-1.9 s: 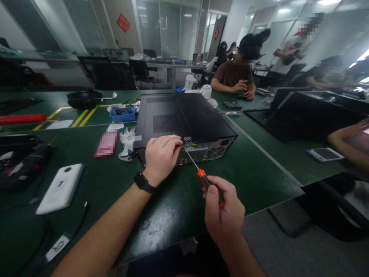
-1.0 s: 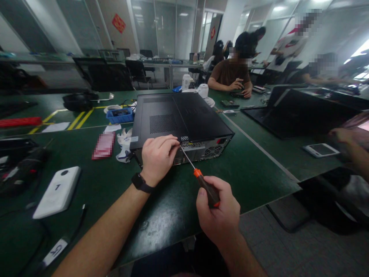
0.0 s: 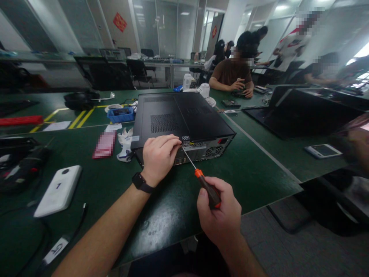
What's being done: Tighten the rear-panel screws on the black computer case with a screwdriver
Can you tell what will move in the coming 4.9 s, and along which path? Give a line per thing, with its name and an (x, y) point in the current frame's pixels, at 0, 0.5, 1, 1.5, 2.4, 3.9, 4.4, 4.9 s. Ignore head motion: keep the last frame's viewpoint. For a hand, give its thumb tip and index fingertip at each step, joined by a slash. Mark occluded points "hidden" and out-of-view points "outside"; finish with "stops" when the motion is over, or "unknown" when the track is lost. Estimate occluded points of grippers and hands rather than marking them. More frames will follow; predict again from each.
right hand: (204, 189)/(205, 180) (204, 190)/(204, 181) (207, 189)/(208, 178) (210, 181)/(205, 171) (203, 190)/(205, 180) (206, 192)/(207, 177) stops

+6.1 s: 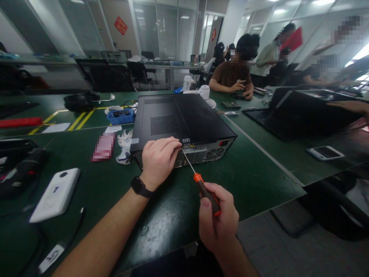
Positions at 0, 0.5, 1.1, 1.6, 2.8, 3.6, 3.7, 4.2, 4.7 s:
right hand: (205, 200)/(205, 185) (205, 200)/(205, 186) (204, 198)/(206, 185) (210, 196)/(206, 183) (210, 194)/(211, 180) (207, 196)/(208, 181) (209, 196)/(209, 183) (209, 194)/(210, 180) (207, 197)/(211, 182)

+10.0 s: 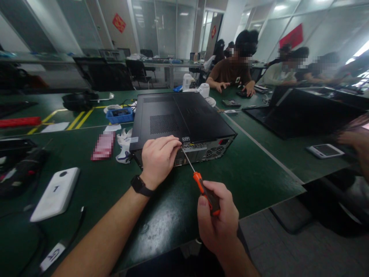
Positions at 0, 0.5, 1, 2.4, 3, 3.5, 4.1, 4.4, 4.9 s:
right hand: (204, 198)/(204, 184) (205, 197)/(206, 185) (209, 195)/(210, 181) (212, 193)/(211, 180) (210, 193)/(210, 178) (210, 192)/(209, 180) (212, 190)/(211, 178) (210, 188)/(208, 178) (212, 187)/(209, 178)

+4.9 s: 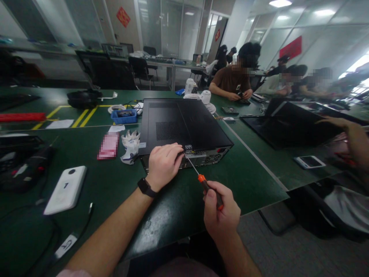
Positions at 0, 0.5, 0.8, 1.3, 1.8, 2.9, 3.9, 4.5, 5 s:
right hand: (210, 192)/(208, 184) (208, 191)/(208, 184) (207, 192)/(209, 183) (203, 193)/(205, 183) (203, 199)/(203, 187) (205, 198)/(203, 189) (208, 198)/(206, 188) (212, 194)/(210, 185) (209, 192)/(208, 186)

